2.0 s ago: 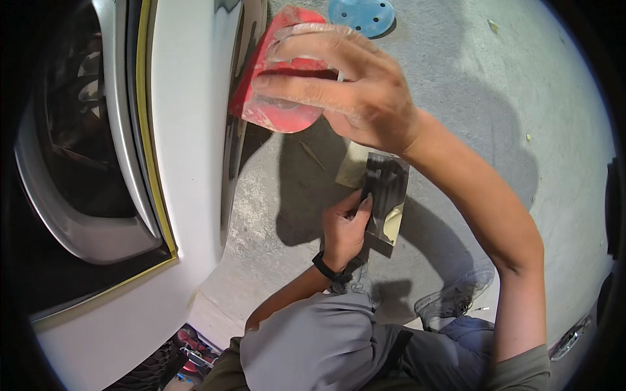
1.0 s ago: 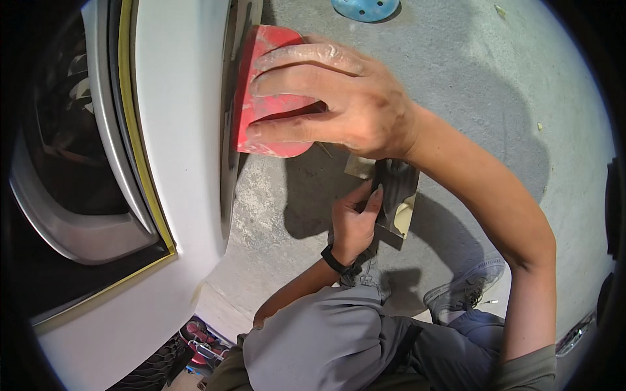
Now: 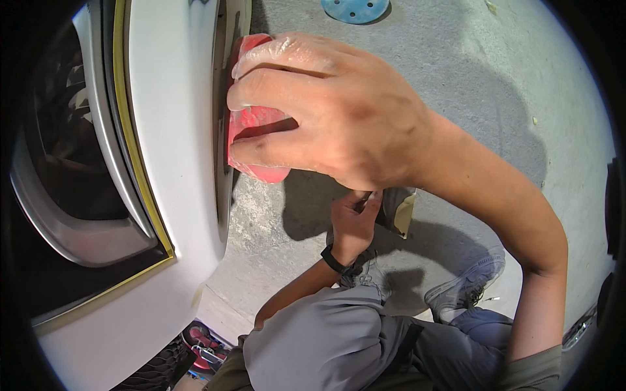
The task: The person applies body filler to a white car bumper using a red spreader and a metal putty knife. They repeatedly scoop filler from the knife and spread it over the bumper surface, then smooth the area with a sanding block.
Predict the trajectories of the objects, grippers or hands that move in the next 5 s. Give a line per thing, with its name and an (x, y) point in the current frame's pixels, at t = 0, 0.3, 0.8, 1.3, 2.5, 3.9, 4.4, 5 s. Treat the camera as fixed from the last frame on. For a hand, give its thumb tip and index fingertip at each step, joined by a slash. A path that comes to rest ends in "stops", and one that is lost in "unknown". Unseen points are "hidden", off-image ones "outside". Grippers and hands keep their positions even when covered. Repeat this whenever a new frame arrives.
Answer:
red plastic spreader: (260, 113) (253, 114) (280, 117) (273, 108) (253, 116) (284, 112) (256, 114) (416, 86)
metal putty knives with filler: (397, 205) (397, 208) (398, 208) (398, 204) (400, 208) (397, 203) (400, 211) (378, 165)
left hand: (377, 193)/(379, 182) (378, 190)/(384, 191) (379, 191)/(385, 191) (380, 194)/(380, 181) (380, 191)/(385, 194) (380, 191)/(384, 185) (382, 192)/(387, 192) (356, 171)/(366, 158)
right hand: (272, 155)/(267, 146) (258, 150)/(272, 142) (290, 155)/(291, 145) (289, 140)/(287, 136) (255, 142)/(281, 133) (293, 149)/(274, 148) (269, 153)/(282, 142) (424, 105)/(405, 71)

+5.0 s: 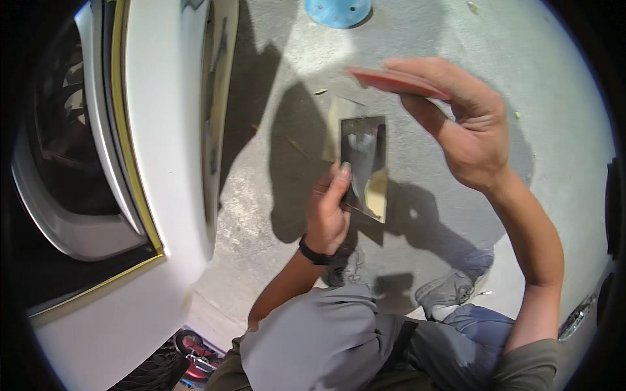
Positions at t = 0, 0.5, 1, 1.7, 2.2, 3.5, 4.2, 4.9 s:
red plastic spreader: (396, 83) (525, 170) (479, 184) (465, 193) (460, 199) (452, 203) (342, 87) (241, 44)
metal putty knives with filler: (363, 164) (429, 117) (415, 117) (392, 108) (392, 109) (397, 119) (382, 188) (384, 166)
left hand: (341, 171)/(351, 158) (394, 136)/(411, 105) (380, 138)/(404, 110) (368, 138)/(382, 103) (369, 146)/(385, 113) (374, 146)/(388, 128) (366, 166)/(376, 153) (360, 176)/(363, 161)
right hand: (405, 101)/(385, 69) (504, 182)/(529, 154) (482, 188)/(479, 171) (458, 208)/(463, 179) (464, 207)/(457, 176) (455, 217)/(447, 196) (363, 104)/(364, 91) (238, 66)/(271, 78)

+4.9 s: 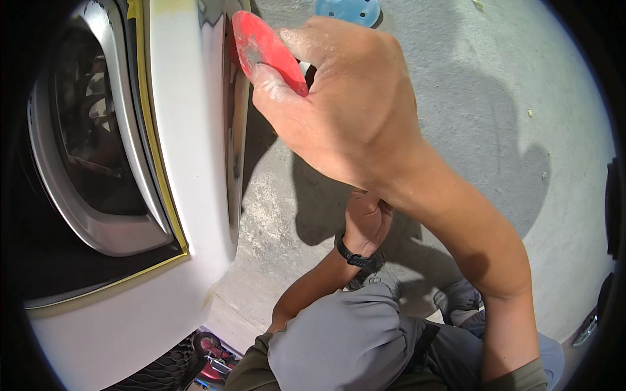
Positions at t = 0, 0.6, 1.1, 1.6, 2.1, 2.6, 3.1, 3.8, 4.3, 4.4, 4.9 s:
red plastic spreader: (266, 54) (259, 146) (334, 164) (399, 168) (313, 55) (353, 42) (392, 49) (289, 25) (274, 18) (279, 36) (500, 98)
metal putty knives with filler: (407, 172) (407, 157) (399, 114) (337, 143) (342, 175) (342, 159) (336, 153) (329, 172) (335, 175) (337, 173) (396, 88)
left hand: (383, 182)/(386, 167) (371, 193)/(378, 173) (370, 174)/(380, 157) (325, 162)/(339, 133) (320, 176)/(332, 160) (328, 174)/(339, 155) (324, 166)/(332, 144) (314, 183)/(325, 162) (317, 185)/(329, 165) (321, 183)/(332, 163) (382, 121)/(396, 92)
right hand: (266, 76)/(298, 88) (265, 165)/(266, 153) (355, 191)/(353, 171) (432, 179)/(408, 158) (318, 66)/(310, 43) (355, 55)/(341, 36) (401, 72)/(386, 44) (302, 42)/(284, 21) (289, 36)/(272, 17) (298, 40)/(280, 23) (507, 113)/(512, 64)

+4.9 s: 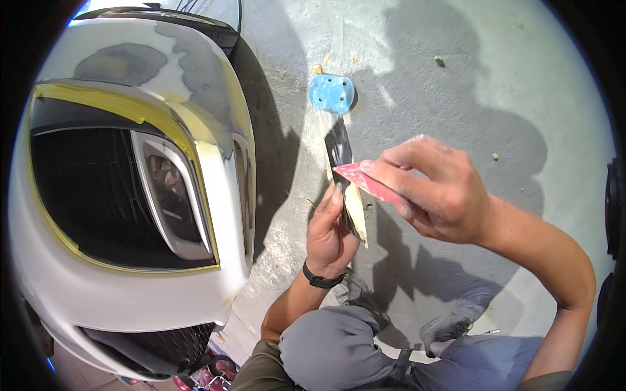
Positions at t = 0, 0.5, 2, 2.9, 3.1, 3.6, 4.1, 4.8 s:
red plastic spreader: (372, 184) (539, 165) (247, 138) (428, 103) (450, 78) (450, 100) (458, 135) (475, 164)
metal putty knives with filler: (344, 171) (339, 147) (429, 176) (372, 96) (385, 98) (365, 89) (382, 101) (423, 158)
left hand: (332, 196)/(347, 172) (295, 199)/(302, 156) (419, 173)/(419, 166) (355, 115)/(366, 94) (365, 119)/(374, 97) (355, 113)/(366, 97) (367, 122)/(376, 107) (412, 172)/(412, 169)
right hand: (395, 186)/(369, 163) (537, 178)/(521, 139) (270, 130)/(270, 125) (442, 118)/(414, 98) (449, 107)/(422, 75) (455, 122)/(437, 89) (465, 146)/(454, 135) (342, 94)/(338, 73)

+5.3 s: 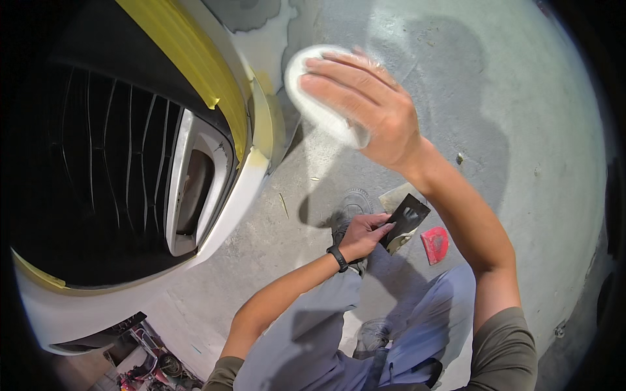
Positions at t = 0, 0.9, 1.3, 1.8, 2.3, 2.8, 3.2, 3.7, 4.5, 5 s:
red plastic spreader: (435, 244) (435, 244) (435, 244) (435, 244) (435, 244) (435, 244) hidden hidden (435, 243) (453, 238)
metal putty knives with filler: (403, 220) (403, 221) (401, 226) (402, 226) (403, 221) (403, 219) (394, 239) (416, 185) (399, 219) (387, 203)
blue and white sanding disc: (326, 95) (297, 94) (297, 117) (306, 129) (284, 75) (284, 77) (304, 167) (400, 82) stops
left hand: (392, 225)/(396, 218) (391, 227)/(394, 220) (391, 226)/(395, 218) (391, 226)/(395, 219) (390, 227)/(394, 220) (391, 225)/(395, 220) (389, 224)/(394, 217) (387, 229)/(392, 221) (387, 224)/(389, 215) (375, 209)/(377, 199)
right hand: (334, 107)/(312, 86) (290, 140)/(257, 143) (289, 146)/(260, 146) (288, 146)/(250, 149) (288, 104)/(249, 103) (287, 102)/(248, 95) (300, 176)/(270, 171) (253, 30)/outside (434, 239)/(449, 222) (449, 234)/(446, 225)

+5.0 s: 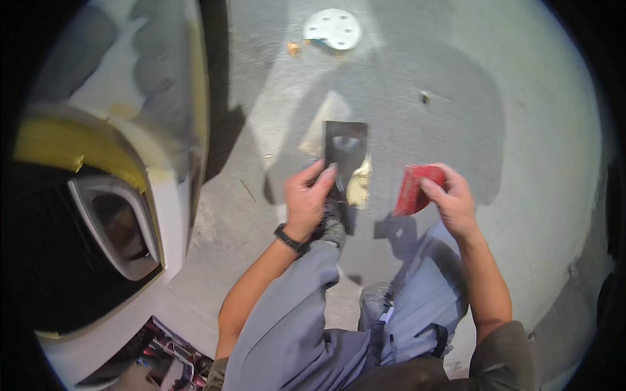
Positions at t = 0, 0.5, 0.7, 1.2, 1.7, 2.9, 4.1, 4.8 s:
red plastic spreader: (419, 189) (413, 175) (410, 169) (399, 145) (348, 193) (154, 80) (164, 107) (170, 100)
metal putty knives with filler: (345, 161) (362, 150) (362, 151) (328, 153) (326, 143) (363, 192) (363, 184) (359, 197)
left hand: (332, 171)/(334, 159) (346, 187)/(346, 177) (341, 181)/(341, 171) (313, 165)/(315, 152) (322, 156)/(319, 141) (352, 183)/(355, 175) stops
right hand: (422, 183)/(417, 172) (250, 180)/(196, 183) (252, 192)/(239, 193) (398, 148)/(392, 125) (373, 193)/(353, 186) (183, 75)/(156, 74) (184, 93)/(159, 106) (193, 93)/(159, 94)

